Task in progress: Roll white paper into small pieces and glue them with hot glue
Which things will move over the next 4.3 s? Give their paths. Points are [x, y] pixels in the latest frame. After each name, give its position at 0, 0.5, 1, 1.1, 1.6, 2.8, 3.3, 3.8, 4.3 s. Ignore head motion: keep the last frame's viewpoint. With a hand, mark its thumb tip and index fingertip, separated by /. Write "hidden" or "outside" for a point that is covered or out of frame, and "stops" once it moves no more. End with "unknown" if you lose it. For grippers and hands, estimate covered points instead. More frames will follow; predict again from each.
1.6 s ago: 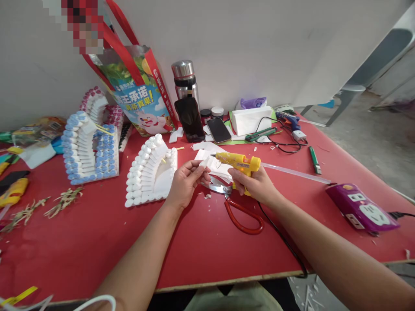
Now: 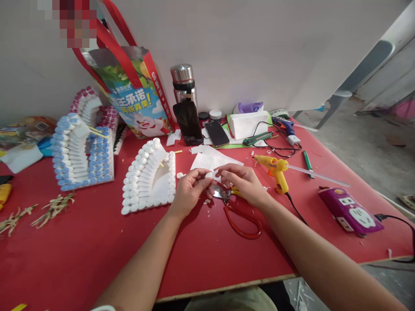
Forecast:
right hand: [223, 172]/[216, 173] [223, 174]/[220, 177] [222, 175]/[223, 178] [222, 175]/[222, 179] [220, 178]/[218, 181] [223, 180]/[215, 181] [218, 186]/[212, 183] [217, 186]/[213, 187] [224, 172]/[225, 175]

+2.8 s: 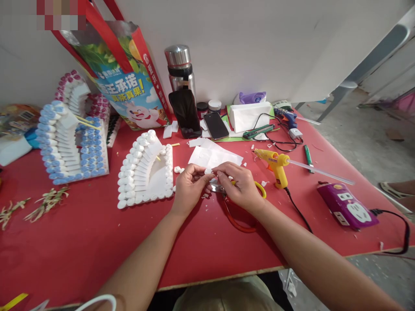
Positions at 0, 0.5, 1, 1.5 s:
right hand: [221, 175]/[213, 175] [216, 180]/[210, 177] [215, 180]/[211, 181] [222, 166]/[224, 169]

